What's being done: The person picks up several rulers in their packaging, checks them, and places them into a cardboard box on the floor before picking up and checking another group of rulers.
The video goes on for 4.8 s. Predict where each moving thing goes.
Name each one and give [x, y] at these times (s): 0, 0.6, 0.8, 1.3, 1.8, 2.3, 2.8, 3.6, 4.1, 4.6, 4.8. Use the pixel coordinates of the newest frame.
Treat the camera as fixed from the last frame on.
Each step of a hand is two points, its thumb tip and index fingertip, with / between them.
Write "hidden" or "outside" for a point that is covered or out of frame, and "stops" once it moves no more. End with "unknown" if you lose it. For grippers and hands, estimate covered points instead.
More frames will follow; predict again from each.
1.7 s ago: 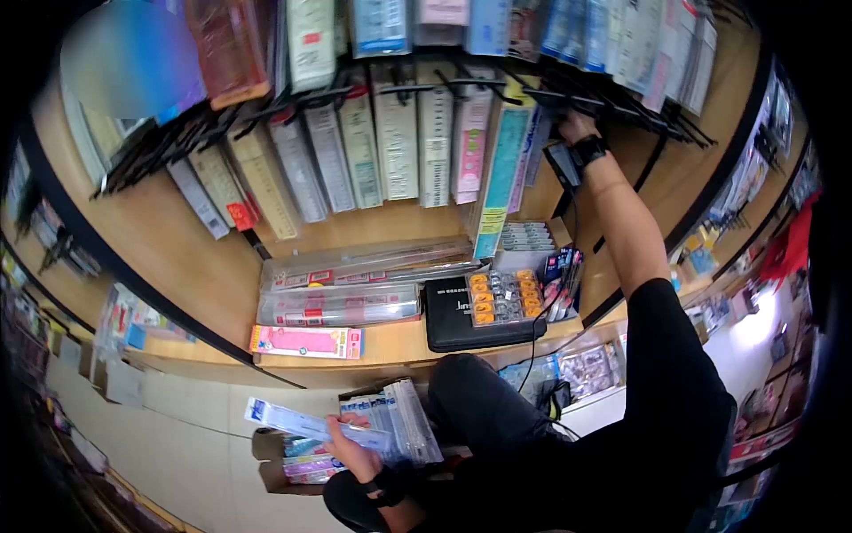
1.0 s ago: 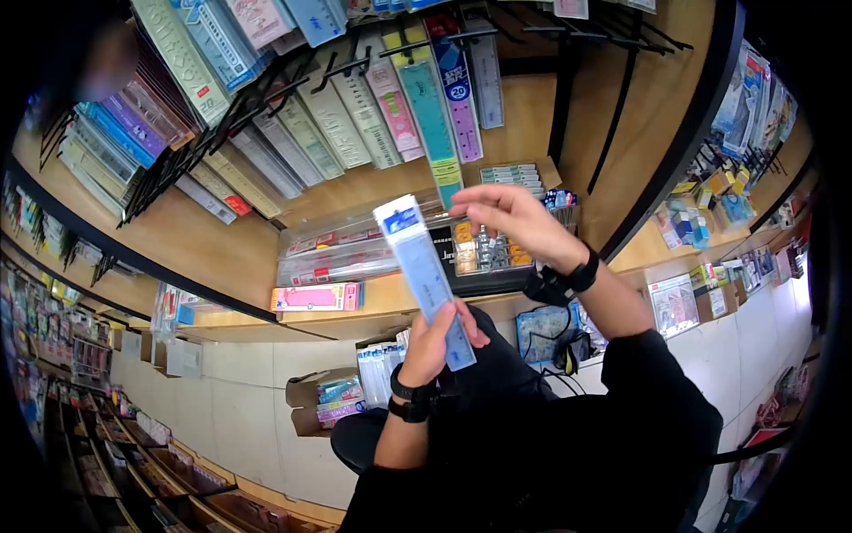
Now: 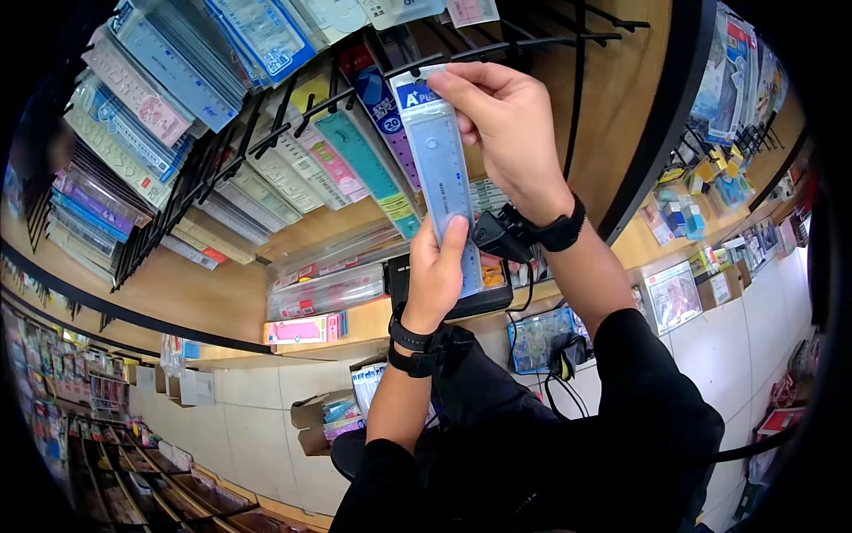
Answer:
blue packaged ruler: [439, 180] [441, 180] [437, 178] [437, 175] [436, 171] [442, 172] [450, 164] [439, 117] [448, 102] [441, 97] [441, 97]
left hand: [458, 215]/[470, 207] [456, 205]/[472, 205] [453, 206]/[468, 204] [453, 199]/[471, 199] [458, 196]/[465, 194] [451, 192]/[455, 186] [404, 79]/[410, 84] [362, 459]/[363, 462] [471, 508]/[470, 508] [464, 502]/[466, 502] [461, 502]/[463, 502]
right hand: [438, 78]/[433, 76] [433, 70]/[426, 70] [431, 73]/[428, 70] [431, 73]/[430, 70] [424, 86]/[429, 77] [427, 78]/[422, 78] [430, 80]/[430, 77] [425, 55]/[422, 53] [412, 46]/[412, 33] [492, 221]/[488, 214] [476, 253]/[472, 249]

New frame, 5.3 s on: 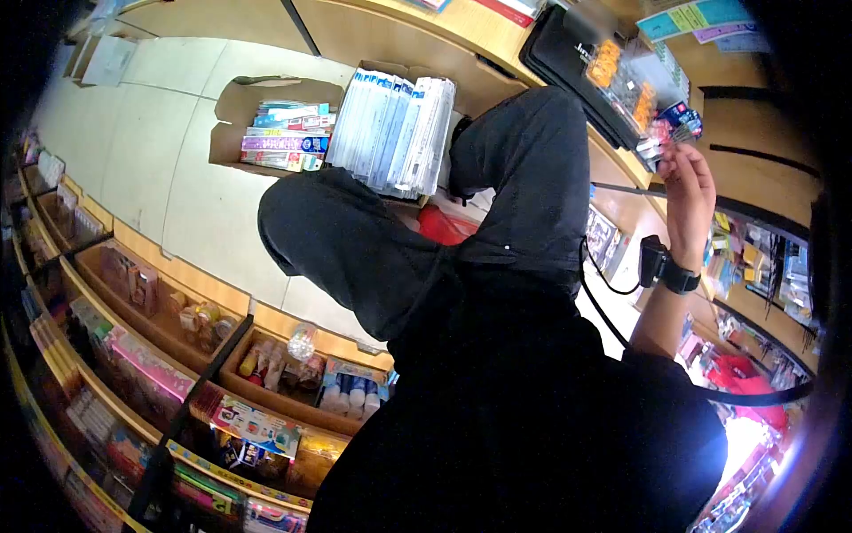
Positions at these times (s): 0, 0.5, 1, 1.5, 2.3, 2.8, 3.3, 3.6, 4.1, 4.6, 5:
pair of blue packaged rulers: hidden hidden hidden hidden hidden hidden [384, 105] [406, 103] [400, 123] [308, 150] [343, 130]
clear packaged ruler with blue 20 label: hidden hidden hidden hidden hidden hidden hidden [406, 109] [426, 118] [425, 111] [420, 131]
left hand: [359, 308]/[358, 308] [220, 269]/[216, 261] [390, 138]/[372, 127] [397, 145]/[396, 135] [404, 147]/[397, 132] [400, 145]/[390, 133] [384, 136]/[367, 128] [417, 119]/[415, 100] [416, 126]/[419, 104] [314, 141]/[319, 121] [348, 132]/[354, 114]
right hand: [682, 155]/[676, 143] [638, 137]/[633, 120] [589, 137]/[593, 119] [589, 136]/[589, 115] [590, 136]/[588, 118] [591, 136]/[588, 119] [594, 135]/[591, 119] [563, 130]/[552, 121] [453, 131]/[447, 119] [434, 113]/[427, 111] [406, 108]/[403, 108]

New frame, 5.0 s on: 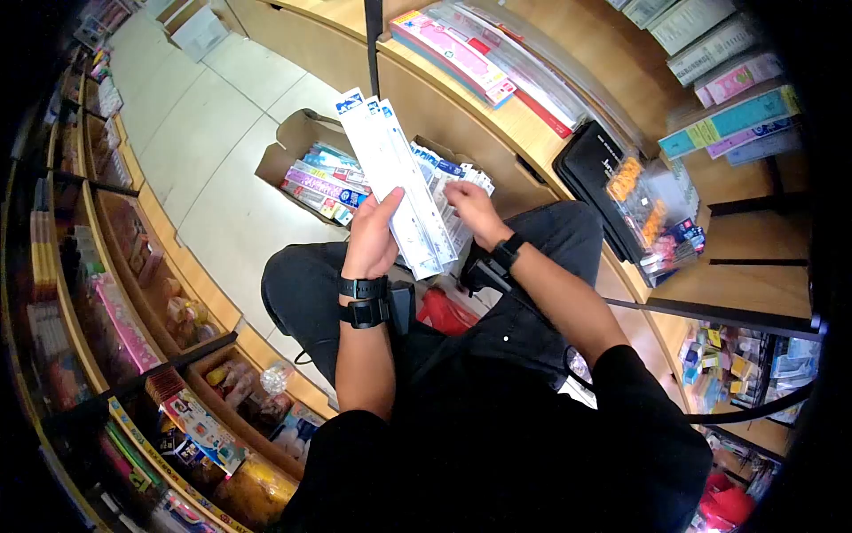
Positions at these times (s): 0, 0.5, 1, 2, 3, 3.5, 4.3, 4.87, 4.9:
pair of blue packaged rulers: [393, 184] [417, 174] [350, 175] [305, 213] [308, 236] [321, 205] [330, 196] [414, 182] [432, 187]
clear packaged ruler with blue 20 label: [450, 213] [441, 209] [434, 206] stops
clear packaged ruler with blue header: [418, 184] [456, 182] [457, 214] hidden hidden hidden hidden hidden hidden
left hand: [396, 186]/[405, 174] [421, 192]/[425, 177] [352, 186]/[356, 174] [306, 218]/[306, 210] [316, 240]/[311, 244] [328, 209]/[324, 210] [334, 202]/[339, 191] [425, 202]/[427, 186] [438, 205]/[441, 189]
right hand: [445, 187]/[443, 186] [456, 187]/[451, 184] [454, 208]/[453, 205] [451, 283]/[453, 283] [442, 273]/[444, 272] [457, 271]/[460, 267] [466, 209]/[469, 222] [510, 209]/[496, 205] [513, 211]/[497, 206]

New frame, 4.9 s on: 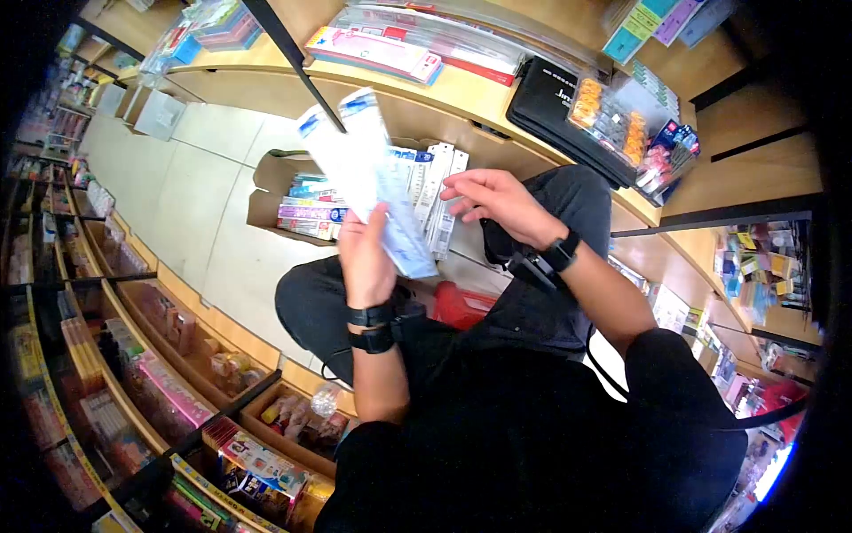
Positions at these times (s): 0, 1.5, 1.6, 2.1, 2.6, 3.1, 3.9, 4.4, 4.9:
pair of blue packaged rulers: [369, 187] [554, 208] [563, 204] [693, 150] hidden hidden hidden hidden hidden
left hand: [380, 202]/[380, 185] [550, 252]/[552, 233] [560, 249]/[560, 229] [676, 192]/[675, 184] [765, 105]/[759, 114] [772, 98]/[766, 106] [768, 98]/[766, 99] [771, 101]/[768, 100] [770, 106]/[767, 102]
right hand: [458, 180]/[446, 180] [596, 160]/[587, 145] [609, 156]/[601, 148] [731, 101]/[718, 91] unknown

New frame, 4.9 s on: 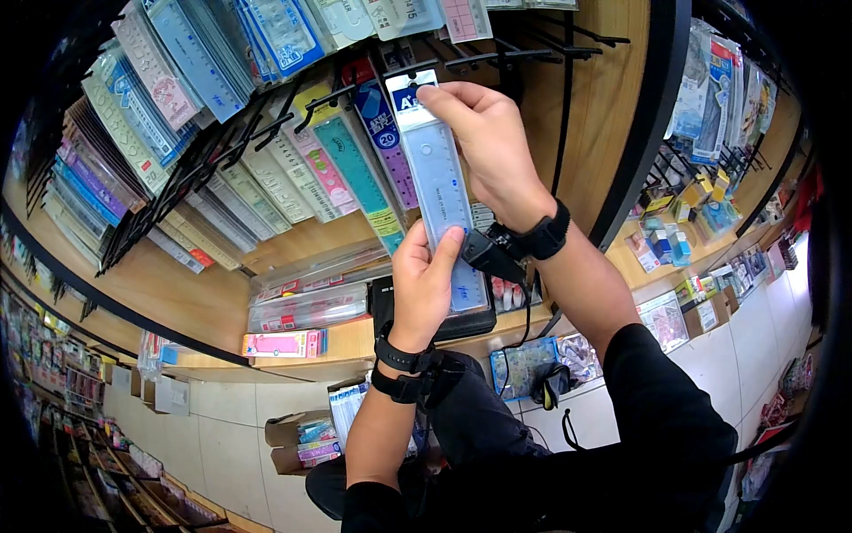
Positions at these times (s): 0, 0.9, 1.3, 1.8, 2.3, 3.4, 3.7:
pair of blue packaged rulers: [439, 189] [444, 193] [431, 186] [433, 187] [430, 183] [425, 183] [422, 176]
left hand: [456, 225]/[460, 213] [449, 227]/[465, 226] [439, 222]/[458, 221] [441, 224]/[457, 210] [436, 215]/[455, 212] [435, 212]/[453, 203] [439, 211]/[437, 194]
right hand: [425, 90]/[419, 96] [461, 112]/[447, 109] [426, 97]/[423, 100] [430, 79]/[424, 82] [425, 78]/[424, 77] stops

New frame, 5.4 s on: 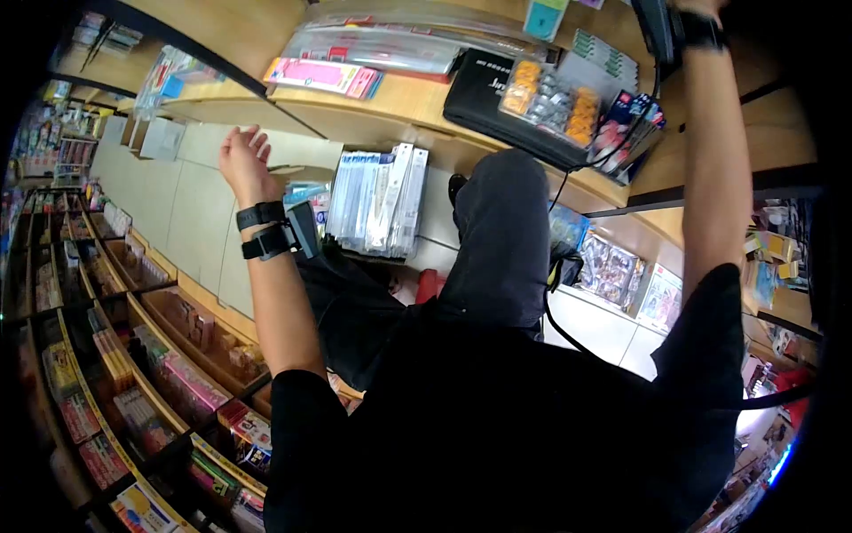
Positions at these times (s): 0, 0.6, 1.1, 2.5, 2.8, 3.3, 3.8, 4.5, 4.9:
white packaged ruler: [413, 200] [413, 200] [411, 187] [430, 199] [435, 213] [432, 208] [408, 215] [385, 222] [397, 220]
stack of white packaged rulers: [398, 200] [398, 200] [398, 200] [398, 200] [398, 200] [394, 195] [374, 198] [383, 237] [398, 238]

